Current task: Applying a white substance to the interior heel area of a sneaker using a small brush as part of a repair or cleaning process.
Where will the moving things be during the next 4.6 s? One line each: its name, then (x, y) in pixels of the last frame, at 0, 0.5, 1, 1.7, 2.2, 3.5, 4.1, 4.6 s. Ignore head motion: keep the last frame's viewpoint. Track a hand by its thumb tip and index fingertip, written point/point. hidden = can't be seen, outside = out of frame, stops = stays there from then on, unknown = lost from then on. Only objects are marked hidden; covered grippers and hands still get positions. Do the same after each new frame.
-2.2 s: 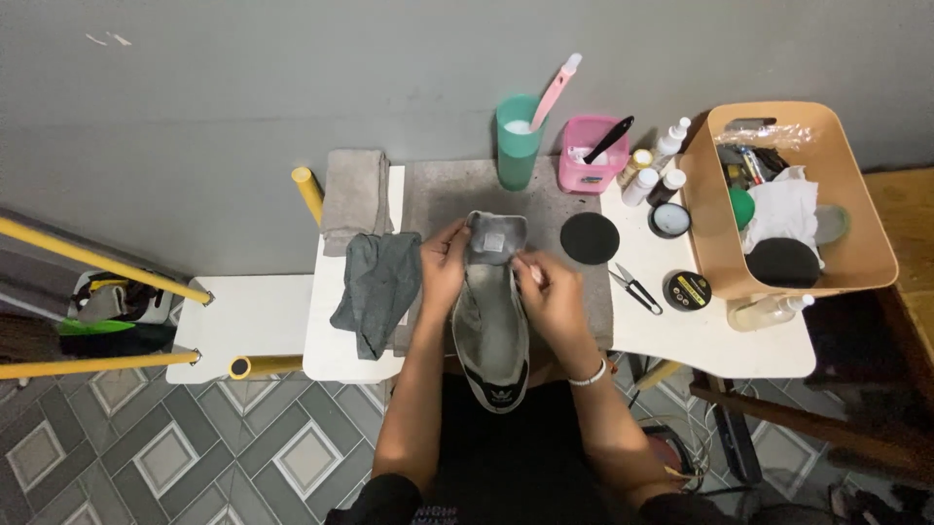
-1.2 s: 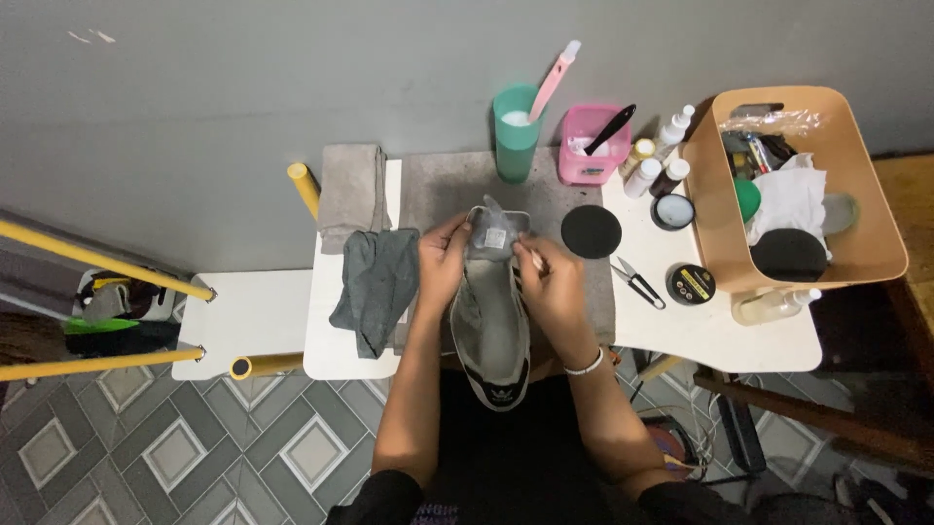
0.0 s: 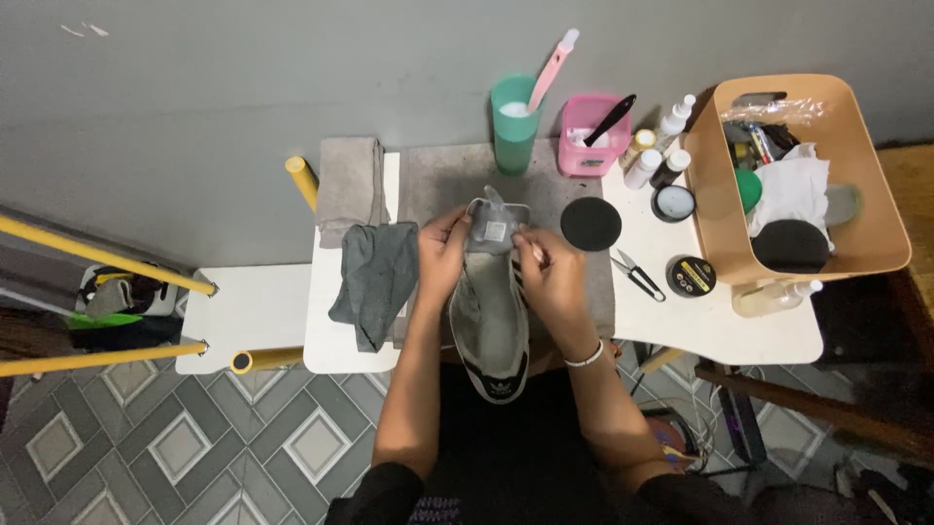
small toothbrush: (517, 229) (505, 237) (503, 245) (519, 225) (509, 233) (511, 243) (522, 225) (521, 222)
right hand: (518, 235)/(517, 235) (508, 245)/(507, 245) (508, 255)/(503, 259) (519, 234)/(519, 235) (511, 241)/(513, 243) (516, 259)/(515, 258) (526, 233)/(526, 231) (522, 236)/(521, 233)

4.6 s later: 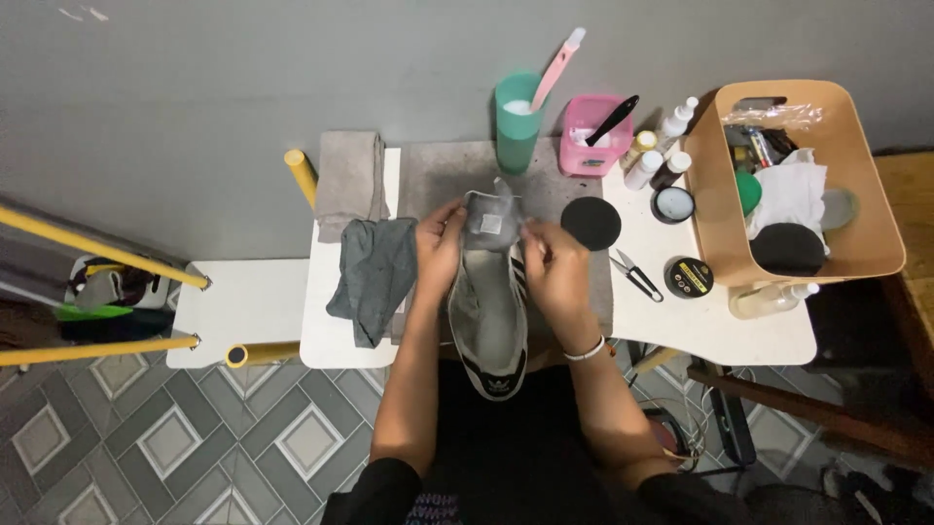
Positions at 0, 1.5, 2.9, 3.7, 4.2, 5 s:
small toothbrush: (522, 220) (519, 228) (517, 235) (524, 223) (625, 129) hidden
right hand: (524, 234)/(523, 231) (524, 242)/(522, 244) (517, 241)/(514, 246) (527, 230)/(528, 233) (636, 144)/(637, 141) (618, 147)/(624, 137)

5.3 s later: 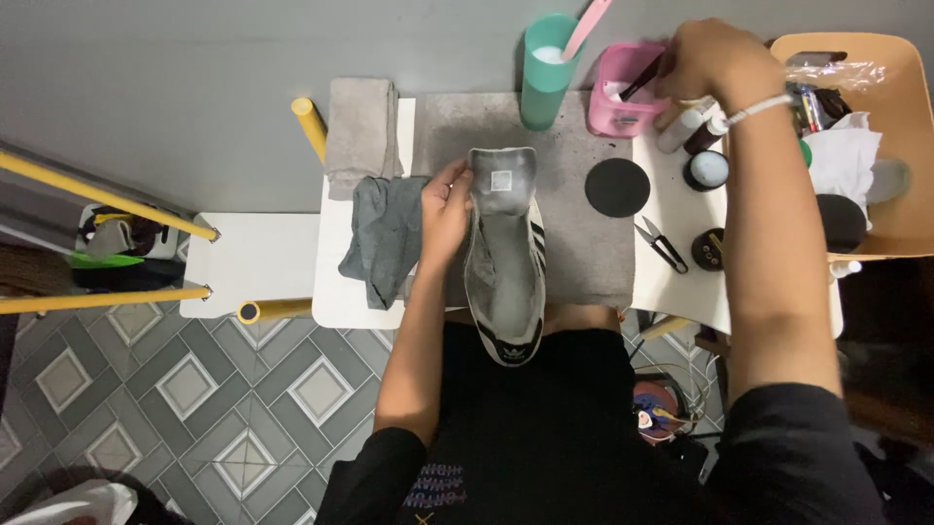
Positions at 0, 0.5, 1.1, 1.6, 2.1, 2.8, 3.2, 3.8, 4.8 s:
small toothbrush: hidden (551, 165) (537, 185) (530, 184) (532, 189) (533, 180) (532, 185) (531, 178) (552, 182)
left hand: (467, 173)/(476, 161) (470, 167)/(477, 154) (453, 167)/(467, 150) outside (530, 484)/(675, 392) (469, 160)/(481, 164) (469, 163)/(484, 157) (468, 166)/(485, 156) (466, 174)/(476, 173)
right hand: (665, 91)/(674, 88) (561, 172)/(548, 161) (538, 195)/(532, 188) (535, 190)/(541, 199) (544, 198)/(539, 195) (546, 186)/(539, 182) (535, 185)/(529, 179) (532, 182)/(528, 175) (561, 190)/(557, 189)

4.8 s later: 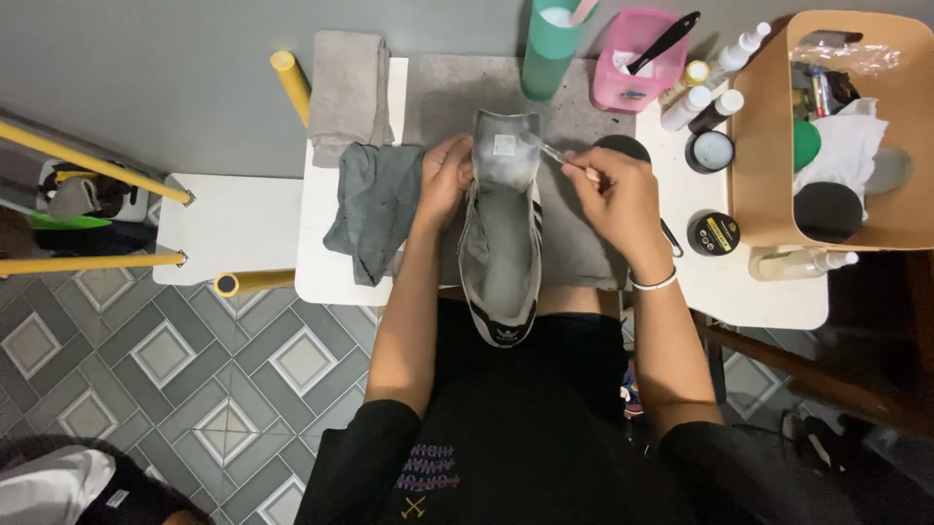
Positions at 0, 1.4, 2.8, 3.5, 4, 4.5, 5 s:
small toothbrush: (560, 159) (560, 141) (558, 162) (543, 157) (531, 157) (551, 185) (519, 171)
left hand: (464, 145)/(475, 144) (467, 141)/(473, 147) (477, 109)/(486, 121) (463, 142)/(480, 151) (471, 142)/(485, 158) (465, 141)/(479, 156) (464, 139)/(480, 144)
right hand: (570, 168)/(566, 166) (567, 150)/(565, 148) (569, 172)/(562, 179) (546, 165)/(542, 166) (542, 171)/(536, 172) (559, 198)/(565, 185) (523, 178)/(532, 179)

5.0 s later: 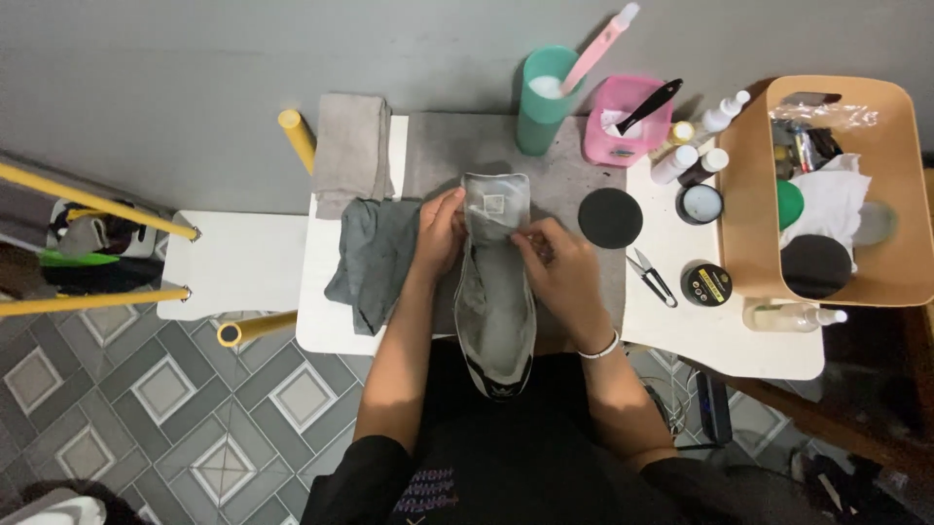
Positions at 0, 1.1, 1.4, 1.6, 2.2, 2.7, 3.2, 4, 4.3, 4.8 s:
small toothbrush: (512, 230) (534, 239) (528, 227) (504, 216) (531, 227) (529, 231) (511, 214) (510, 215) (522, 225) (529, 223)
right hand: (517, 237)/(525, 238) (549, 246)/(556, 252) (538, 231)/(547, 238) (511, 218)/(517, 224) (545, 237)/(556, 245) (544, 240)/(552, 246) (519, 221)/(526, 228) (520, 223)/(529, 233) (530, 232)/(544, 244) (543, 232)/(552, 246)

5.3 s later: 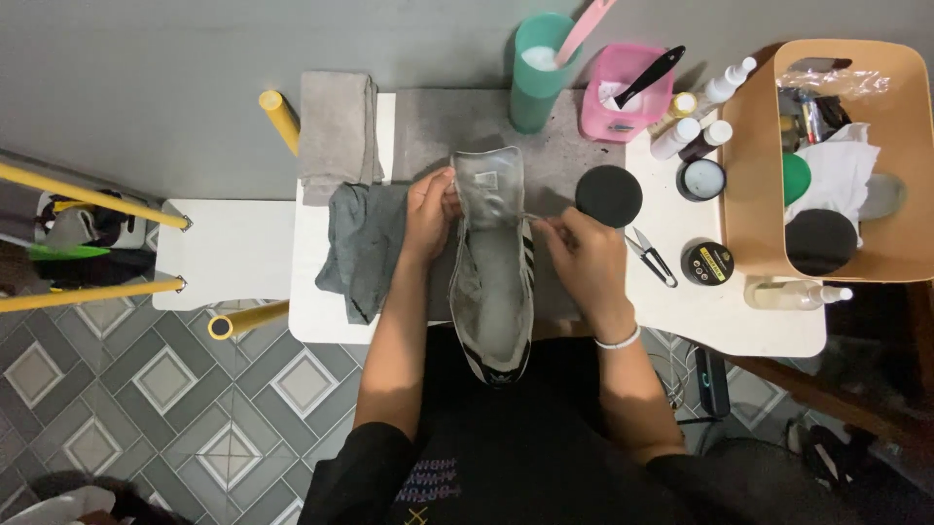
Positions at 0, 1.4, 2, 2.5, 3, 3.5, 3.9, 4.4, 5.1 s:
small toothbrush: (525, 216) (502, 203) (530, 208) (521, 215) (516, 192) (537, 201) (533, 186) (535, 201) (528, 182)
left hand: (450, 173)/(468, 176) (449, 172)/(463, 185) (450, 174)/(459, 186) (446, 174)/(452, 189) (450, 175)/(462, 189) (451, 175)/(463, 187) (451, 171)/(469, 179) stops
right hand: (542, 225)/(556, 239) (510, 210)/(524, 219) (548, 217)/(558, 231) (540, 226)/(549, 232) (532, 202)/(543, 217) (544, 210)/(557, 223) (541, 193)/(552, 205) (543, 208)/(554, 217) (537, 188)/(551, 203)

